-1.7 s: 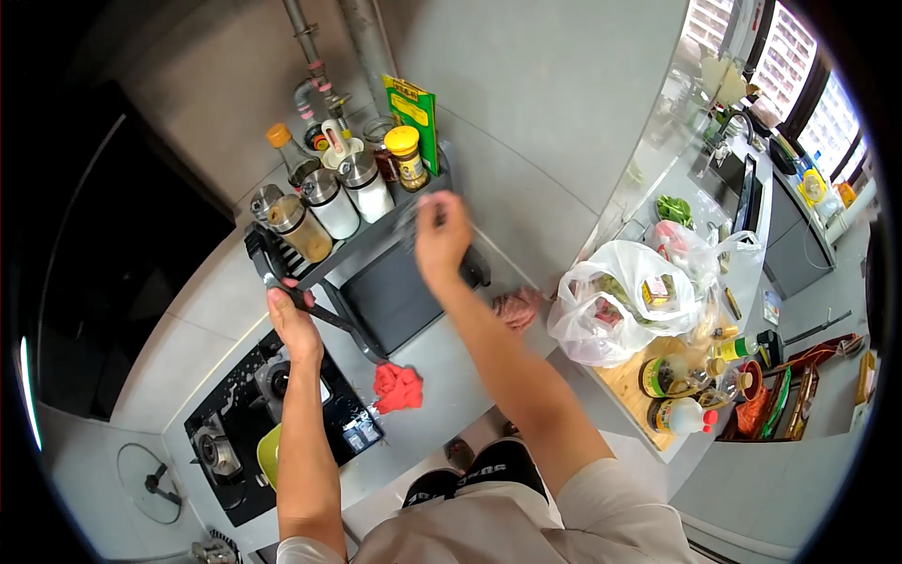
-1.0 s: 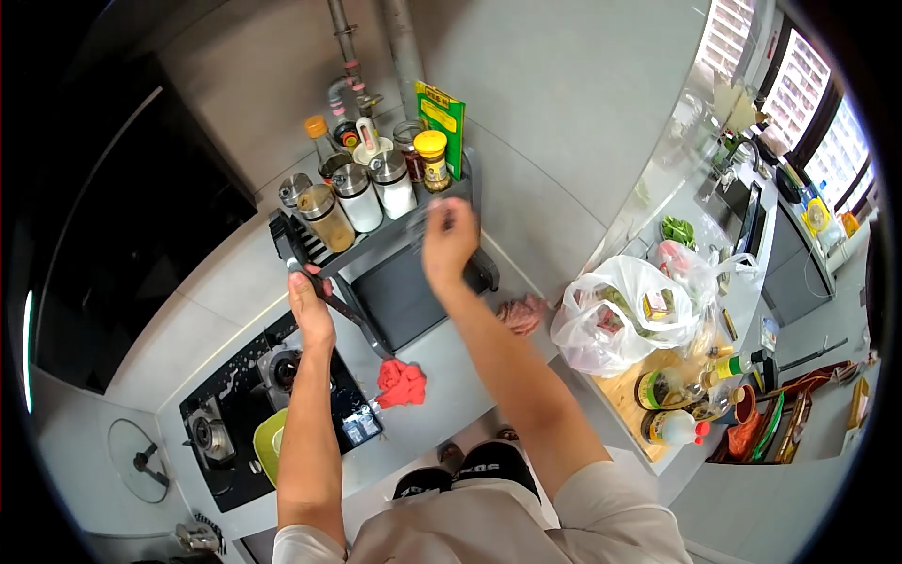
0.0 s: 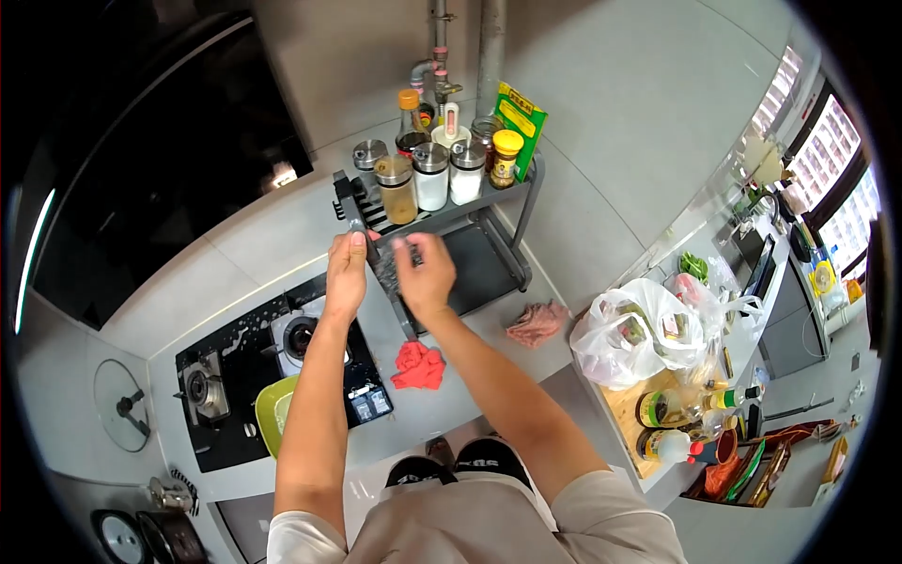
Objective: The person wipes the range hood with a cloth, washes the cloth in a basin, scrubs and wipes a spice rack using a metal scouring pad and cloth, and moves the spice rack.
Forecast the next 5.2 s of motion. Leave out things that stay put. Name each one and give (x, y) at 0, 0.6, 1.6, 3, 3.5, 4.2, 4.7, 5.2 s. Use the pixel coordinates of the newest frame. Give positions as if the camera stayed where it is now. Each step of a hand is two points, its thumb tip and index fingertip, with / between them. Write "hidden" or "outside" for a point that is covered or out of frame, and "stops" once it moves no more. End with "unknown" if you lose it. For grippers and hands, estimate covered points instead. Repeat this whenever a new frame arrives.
metal scouring pad: (393, 262) (382, 289) (361, 259) (372, 272) (364, 264) (391, 329) (399, 315) (394, 307)
left hand: (358, 233)/(375, 238) (357, 297)/(357, 270) (376, 273)/(372, 271) (375, 290)/(365, 280) (361, 265)/(351, 257) (393, 340)/(390, 329) (383, 301)/(385, 281) (381, 310)/(398, 291)
right hand: (399, 240)/(411, 241) (386, 267)/(393, 255) (346, 240)/(348, 231) (376, 256)/(381, 251) (376, 259)/(379, 258) (396, 326)/(397, 312) (399, 329)/(401, 319) (398, 312)/(399, 310)

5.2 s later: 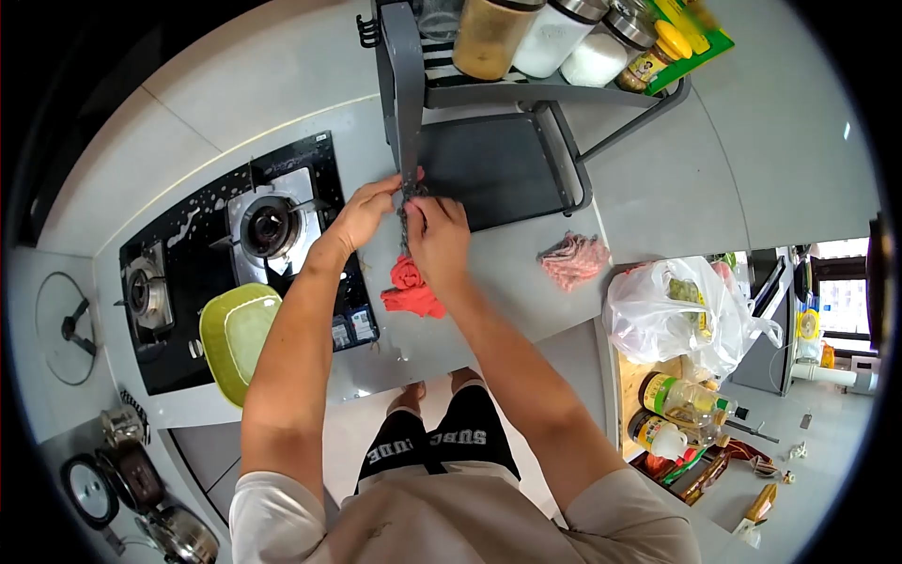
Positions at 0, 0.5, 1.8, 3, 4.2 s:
metal scouring pad: (411, 204) (413, 217) (410, 243) (480, 285) (347, 311)
red cloth: (410, 289) (410, 289) (410, 289) (443, 300) (442, 314)
left hand: (390, 205)/(417, 179) (391, 197)/(421, 176) (409, 168)/(410, 164) (411, 318)/(401, 302) (426, 333)/(410, 289)
right hand: (416, 214)/(419, 210) (417, 213)/(419, 210) (403, 238)/(417, 242) (492, 283)/(491, 267) (483, 290)/(470, 290)

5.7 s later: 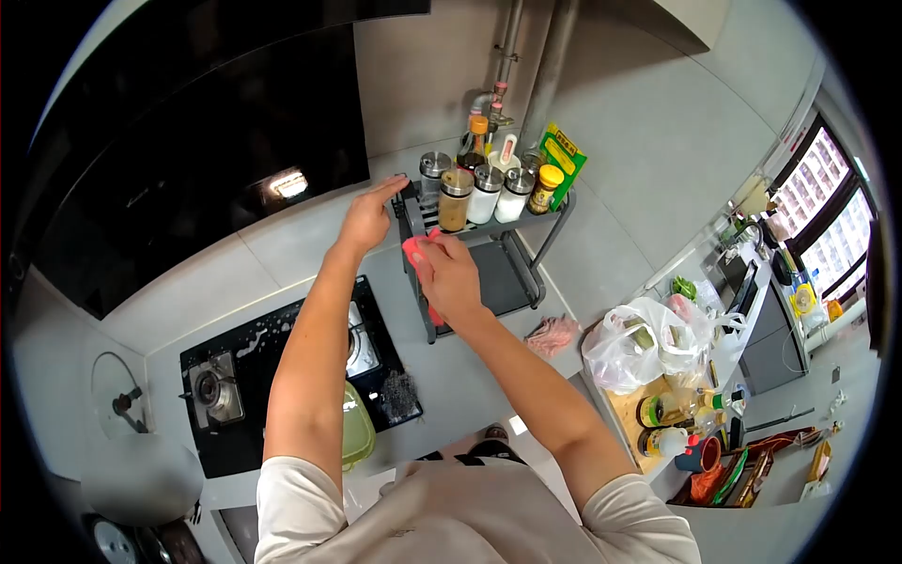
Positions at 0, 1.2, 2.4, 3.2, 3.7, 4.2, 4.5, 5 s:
red cloth: (421, 258) (429, 251) (556, 221) (575, 234) (566, 225) (536, 269) (546, 309) (537, 300)
left hand: (377, 210)/(406, 180) (405, 237)/(409, 227) (416, 239)/(410, 231) (532, 226)/(529, 230) (519, 220)/(523, 226) stops
right hand: (418, 260)/(419, 241) (433, 254)/(437, 241) (556, 218)/(562, 213) (575, 235)/(581, 227) (560, 231)/(567, 226) (536, 275)/(542, 267) (548, 306)/(553, 300) (536, 303)/(545, 297)

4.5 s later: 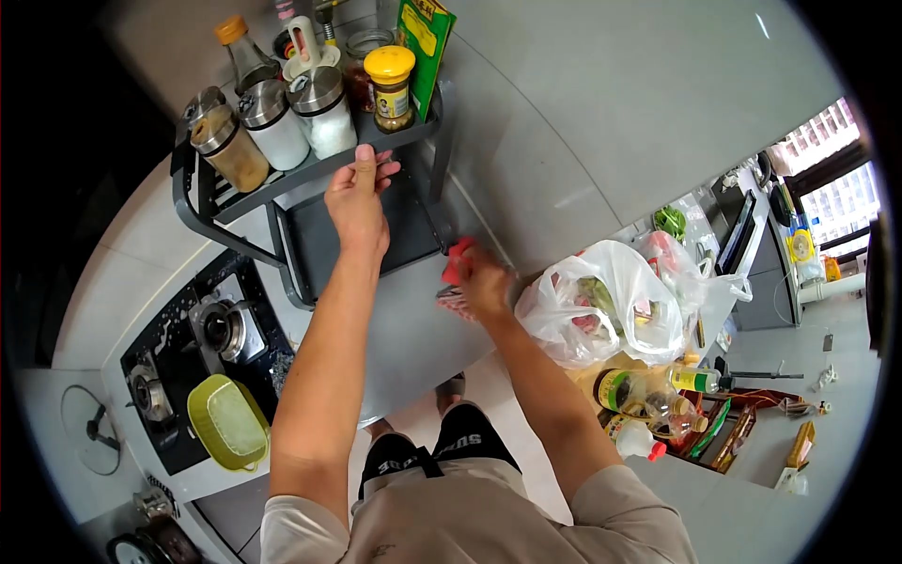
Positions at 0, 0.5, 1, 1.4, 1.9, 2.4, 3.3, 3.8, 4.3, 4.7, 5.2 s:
red cloth: (457, 261) (445, 247) (336, 308) (264, 275) (262, 275) (253, 281) (283, 287) (300, 296) (346, 249) (366, 232) (388, 212)
left hand: (363, 146)/(375, 156) (366, 148)/(377, 154) (264, 309)/(263, 299) (234, 293)/(236, 278) (210, 256)/(213, 236) (217, 233)/(225, 230) (235, 247)/(241, 243) (247, 245)/(253, 246) (301, 268)/(284, 264) (287, 270)/(286, 266) (348, 274)/(345, 274)
right hand: (458, 258)/(467, 248) (444, 252)/(456, 244) (337, 302)/(345, 286) (268, 274)/(271, 263) (258, 266)/(267, 253) (257, 259)/(270, 251) (281, 264)/(289, 253) (299, 312)/(308, 293) (348, 253)/(352, 230) (370, 222)/(372, 200) (393, 201)/(397, 182)

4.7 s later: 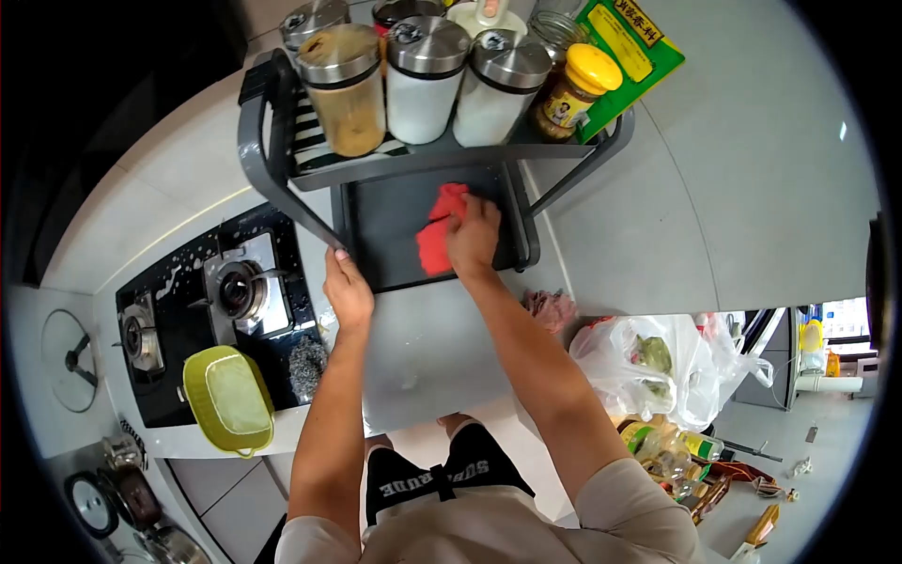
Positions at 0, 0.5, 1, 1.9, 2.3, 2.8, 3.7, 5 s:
red cloth: (441, 228) (467, 212) (474, 204) (449, 182) (415, 210) (398, 199) (357, 219) (374, 266)
left hand: (342, 250)/(340, 244) (411, 271)/(408, 269) (413, 274)/(408, 282) (413, 277)/(407, 284) (415, 284)/(410, 286) (346, 279)/(345, 277) (343, 286)/(357, 298) (345, 282)/(354, 293)
right hand: (449, 218)/(457, 195) (476, 202)/(485, 182) (472, 203)/(481, 181) (449, 203)/(450, 176) (424, 207)/(422, 185) (406, 192)/(402, 169) (357, 230)/(349, 221) (389, 278)/(374, 282)

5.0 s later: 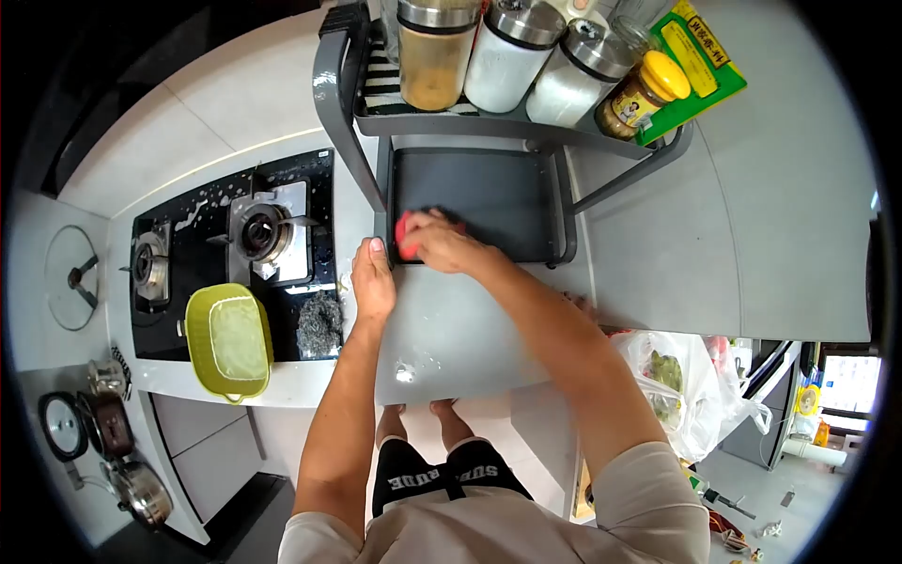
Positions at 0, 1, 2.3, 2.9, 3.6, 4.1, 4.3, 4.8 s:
red cloth: (409, 233) (504, 220) (435, 281) (423, 241) (429, 243) (486, 239) (476, 255) (483, 208)
right hand: (421, 247)/(405, 248) (507, 243)/(502, 224) (435, 257)/(417, 255) (415, 263)/(405, 255) (432, 258)/(417, 256) (484, 247)/(478, 231) (484, 242)/(469, 234) (497, 200)/(498, 187)

